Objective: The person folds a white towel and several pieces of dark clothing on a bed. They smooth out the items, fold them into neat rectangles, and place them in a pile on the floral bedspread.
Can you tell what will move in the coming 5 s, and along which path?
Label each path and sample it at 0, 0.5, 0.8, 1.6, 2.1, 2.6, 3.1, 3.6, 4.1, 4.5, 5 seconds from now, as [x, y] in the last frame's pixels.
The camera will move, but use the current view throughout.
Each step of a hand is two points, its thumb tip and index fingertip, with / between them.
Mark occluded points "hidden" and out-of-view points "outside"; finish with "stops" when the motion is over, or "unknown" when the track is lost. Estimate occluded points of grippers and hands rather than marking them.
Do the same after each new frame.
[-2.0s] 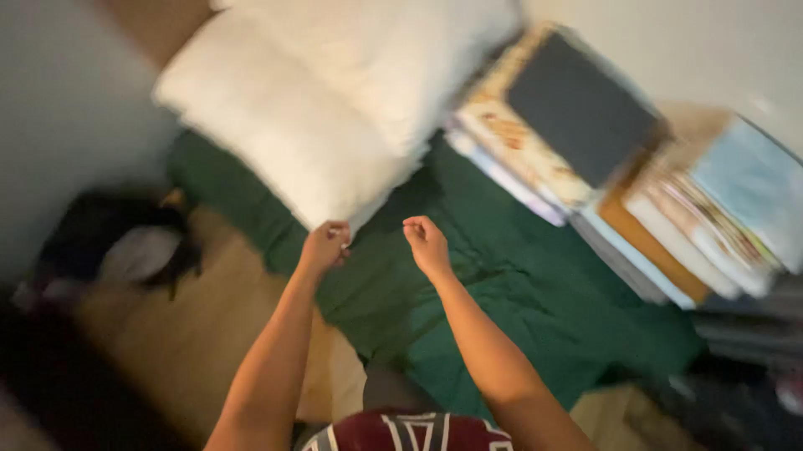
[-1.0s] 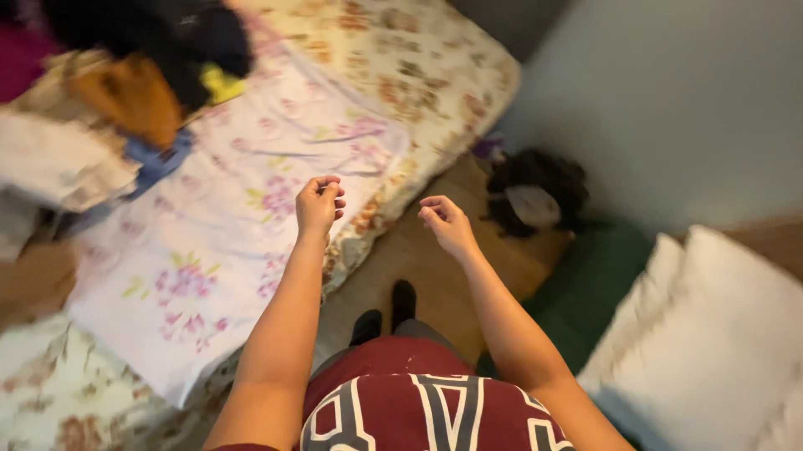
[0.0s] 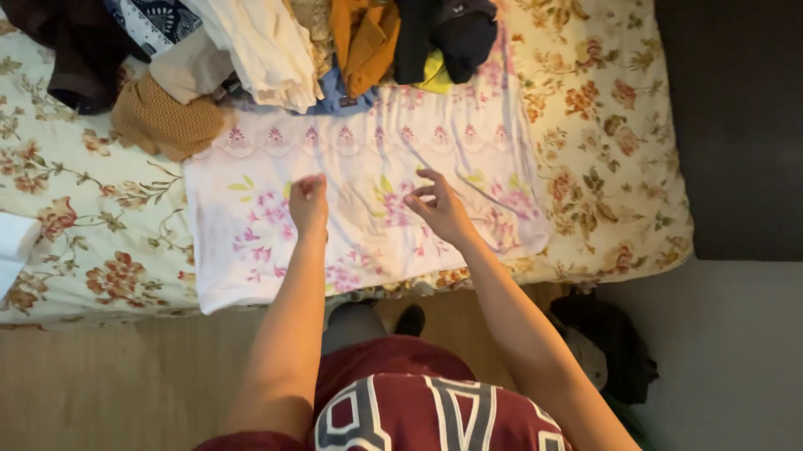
white sleeveless garment: [263, 50] [263, 50] [266, 35] [365, 163] [390, 186] [425, 155] [421, 92] [406, 161] [406, 156] [415, 152] [430, 138]
left hand: [324, 174]/[317, 181] [271, 81]/[241, 96] [274, 55]/[234, 63] [337, 183]/[334, 184] [370, 184]/[366, 173] [393, 174]/[405, 167] outside [382, 205]/[389, 198] [386, 237]/[388, 235] [435, 237]/[436, 240] [423, 213]/[418, 187]
right hand: [404, 199]/[419, 173] [356, 151]/[370, 135] [350, 136]/[361, 121] [399, 193]/[408, 189] [417, 194]/[432, 194] [457, 163]/[455, 147] [528, 144]/[541, 118] [474, 232]/[483, 229] [475, 237]/[486, 215] [479, 213]/[481, 205] [551, 81]/[548, 71]

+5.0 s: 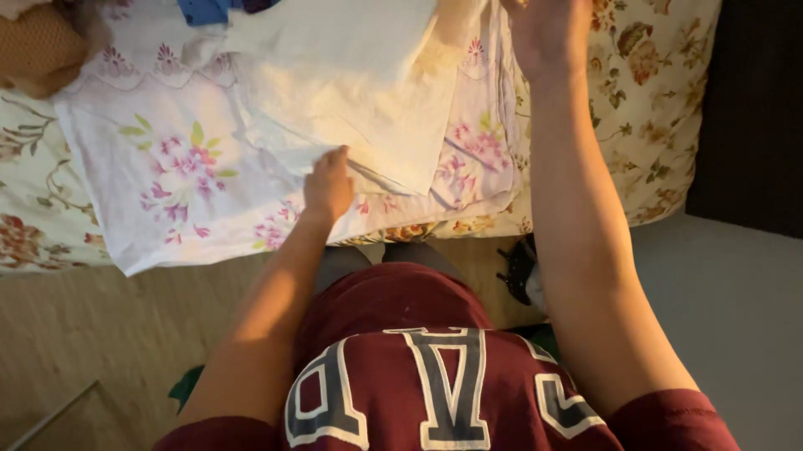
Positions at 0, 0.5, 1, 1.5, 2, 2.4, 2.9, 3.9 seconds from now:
white sleeveless garment: [351, 88] [353, 94] [333, 100] [293, 194] [569, 220] [376, 139] [388, 146] [381, 159]
left hand: [349, 181]/[344, 148] [340, 197]/[357, 161] [365, 202]/[361, 182] [163, 137]/[164, 121] [110, 75]/[105, 42] [229, 186]/[232, 180] [267, 210]/[277, 191] [368, 257]/[374, 241]
right hand: [510, 11]/outside [409, 184]/[407, 177] [359, 206]/[370, 173] [443, 176]/[454, 148] [673, 166]/[668, 149] [457, 238]/[440, 228] [479, 236]/[492, 225] [377, 188]/[349, 175]

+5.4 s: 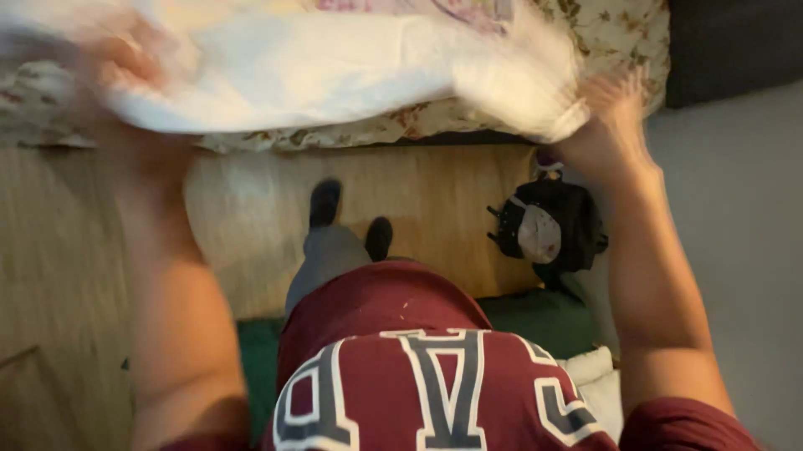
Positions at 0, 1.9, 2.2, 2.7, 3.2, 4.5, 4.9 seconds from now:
white sleeveless garment: [339, 69] outside outside [368, 45] [363, 39] [326, 26] outside
right hand: [549, 108]/[560, 109] outside [534, 39]/outside [542, 113]/[538, 114] [551, 71]/[538, 68] [369, 46]/[369, 35] outside

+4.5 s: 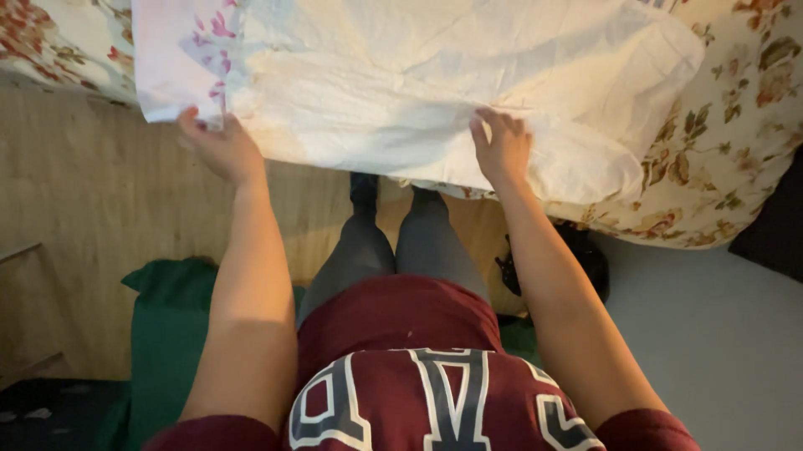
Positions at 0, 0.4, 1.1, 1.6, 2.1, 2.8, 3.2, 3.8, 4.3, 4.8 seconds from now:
white sleeveless garment: [433, 94] [423, 52] [439, 16] [450, 58] [463, 40] [516, 29] [491, 54] [503, 68] [490, 68] [493, 62]
left hand: [233, 115]/[199, 106] outside outside [473, 44]/[478, 7] [539, 130]/[553, 91] [601, 142]/[612, 110] [578, 182]/[584, 168] [587, 184]/[598, 177] [559, 195]/[584, 171] [523, 174]/[557, 157]
right hand: [472, 124]/[476, 110] outside outside [629, 91]/[645, 77] [695, 62]/[700, 56] [711, 58]/[749, 49] [604, 181]/[621, 176] [674, 192]/[688, 186] [610, 161]/[622, 161] [636, 163]/[646, 162]

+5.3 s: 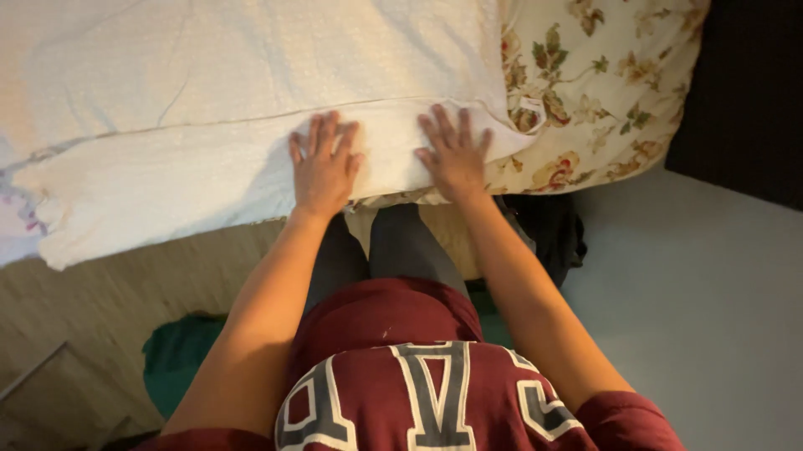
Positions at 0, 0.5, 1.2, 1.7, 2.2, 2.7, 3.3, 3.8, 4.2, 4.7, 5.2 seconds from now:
white sleeveless garment: [263, 106] [226, 112] [200, 102] [194, 80] [215, 79] [197, 124] [230, 158] [215, 164] [218, 159] [181, 164] [233, 155]
left hand: [360, 158]/[354, 125] [97, 192]/[61, 146] [51, 164]/[56, 174] [19, 60]/[5, 34] outside outside [56, 242]/[47, 239] [122, 167]/[93, 136] [69, 144]/[63, 111] outside [230, 184]/[215, 149]
right hand: [417, 153]/[419, 120] [315, 166]/[302, 129] [320, 128]/[315, 90] [360, 50]/[345, 18] outside [460, 66]/[446, 43] [485, 159]/[475, 143] [285, 161]/[276, 130] [154, 151]/[131, 112] [203, 140]/[207, 99] [400, 130]/[417, 99]

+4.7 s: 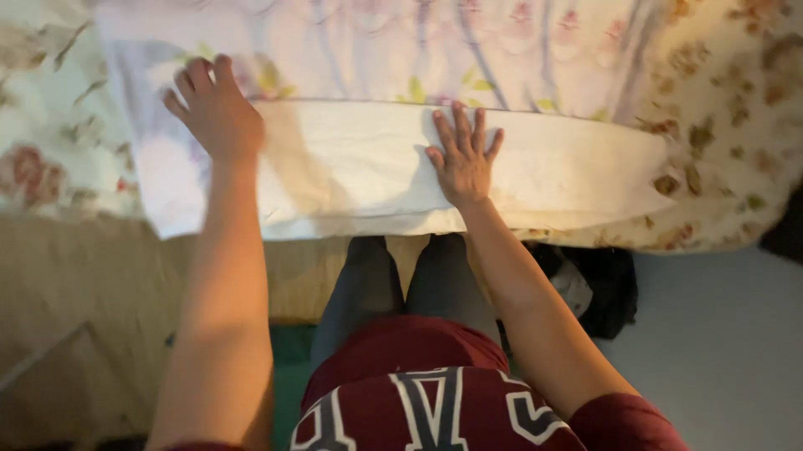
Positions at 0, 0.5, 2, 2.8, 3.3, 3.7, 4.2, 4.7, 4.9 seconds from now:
white sleeveless garment: [414, 169] [411, 169] [399, 155] [449, 152] [468, 140] [462, 139] [425, 149] stops
left hand: [238, 103]/[236, 79] [435, 194]/[434, 159] [533, 234]/[528, 199] [656, 217]/[667, 189] [670, 209]/[674, 179] [614, 209]/[595, 196] [432, 228]/[423, 221] [320, 214]/[324, 215] [314, 207]/[316, 215]
right hand: [427, 150]/[440, 114] [592, 173]/[613, 149] [713, 129]/[724, 115] [658, 118]/[649, 106] [726, 131]/[685, 136] [671, 130]/[653, 131] [543, 169]/[520, 166] [303, 171]/[275, 181] [275, 154]/[246, 169]

